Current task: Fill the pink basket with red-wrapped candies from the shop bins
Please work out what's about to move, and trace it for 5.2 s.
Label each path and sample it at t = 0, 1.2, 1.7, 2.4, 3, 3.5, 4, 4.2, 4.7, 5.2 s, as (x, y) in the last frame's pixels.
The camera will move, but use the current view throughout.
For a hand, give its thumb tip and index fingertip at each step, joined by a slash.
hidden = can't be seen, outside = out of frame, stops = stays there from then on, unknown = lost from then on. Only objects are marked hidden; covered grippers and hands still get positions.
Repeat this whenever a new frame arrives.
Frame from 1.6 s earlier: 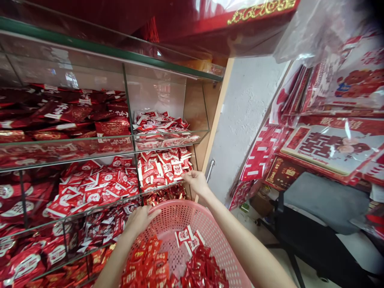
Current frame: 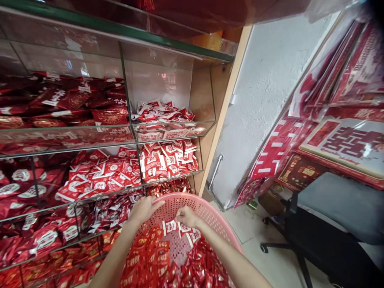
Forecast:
red and white candy packet: hidden hidden (187, 149) (191, 151) (187, 210) (182, 218) stops
right hand: (176, 219)/(178, 222) (183, 204)/(182, 201) (192, 153)/(189, 152) (197, 147)/(194, 147) (198, 211)/(199, 213) (189, 220)/(192, 222) (192, 220)/(192, 223) (194, 216)/(195, 221) (168, 160)/(170, 156) (170, 154)/(170, 154)

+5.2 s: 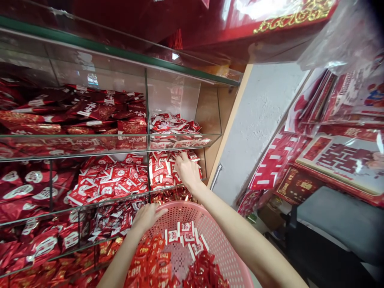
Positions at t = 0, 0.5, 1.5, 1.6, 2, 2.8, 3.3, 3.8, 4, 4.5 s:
red and white candy packet: (178, 157) (186, 167) (172, 224) (172, 228) stops
red and white candy packet: hidden hidden hidden hidden hidden (188, 167) (188, 168) (192, 167) (194, 166) (200, 221)
right hand: (178, 162)/(177, 162) (193, 176)/(187, 170) unknown

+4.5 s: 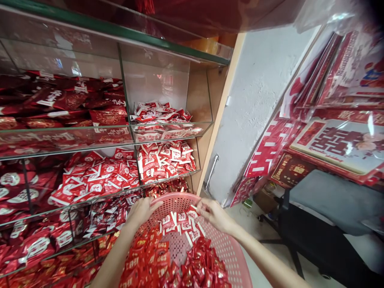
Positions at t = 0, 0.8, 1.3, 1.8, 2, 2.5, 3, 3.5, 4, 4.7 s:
pink plastic basket: (183, 243) (182, 244) (182, 241) (182, 236) (182, 235) (182, 235) (183, 240) (181, 241) stops
red and white candy packet: (193, 212) (200, 234) stops
red and white candy packet: hidden hidden hidden hidden hidden (158, 159) (159, 161) (190, 214) (192, 218) (195, 221)
right hand: (197, 208)/(200, 214) (209, 227)/(205, 231) (214, 235)/(205, 225) (207, 208)/(203, 207) (191, 183)/(191, 186) (157, 159)/(160, 165) (169, 160)/(172, 165) (196, 212)/(201, 220) (203, 220)/(200, 226) (209, 224)/(204, 226)

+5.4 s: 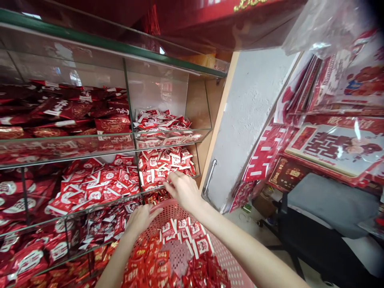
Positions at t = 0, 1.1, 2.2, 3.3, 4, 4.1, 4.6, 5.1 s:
red and white candy packet: hidden (170, 167) (181, 223) (178, 225) (175, 226) stops
right hand: (166, 182)/(169, 183) (175, 172)/(175, 175) (187, 224)/(191, 228) (185, 224)/(186, 230) (177, 233)/(179, 243) (176, 238)/(176, 245) (172, 179)/(175, 179) (166, 181)/(172, 169)

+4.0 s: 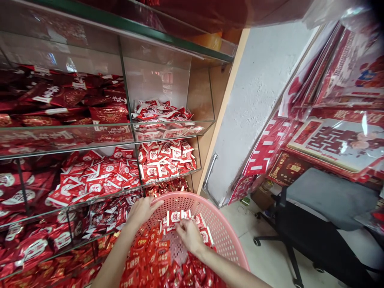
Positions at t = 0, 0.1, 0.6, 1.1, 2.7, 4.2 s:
red and white candy packet: hidden hidden (175, 166) (171, 164) (189, 214) (178, 240)
right hand: (177, 224)/(180, 234) (176, 229)/(176, 236) (172, 173)/(175, 172) (166, 174)/(172, 162) (192, 222)/(187, 214) (193, 230)/(192, 221)

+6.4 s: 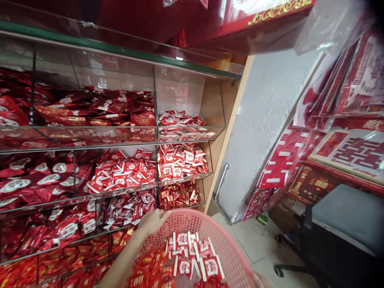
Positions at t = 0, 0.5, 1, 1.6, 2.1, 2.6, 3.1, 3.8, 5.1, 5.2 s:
red and white candy packet: hidden hidden (178, 166) (175, 163) (184, 169) (180, 240) (178, 256) (178, 251) stops
red and white candy packet: hidden hidden hidden hidden hidden hidden hidden hidden (179, 157) (186, 165)

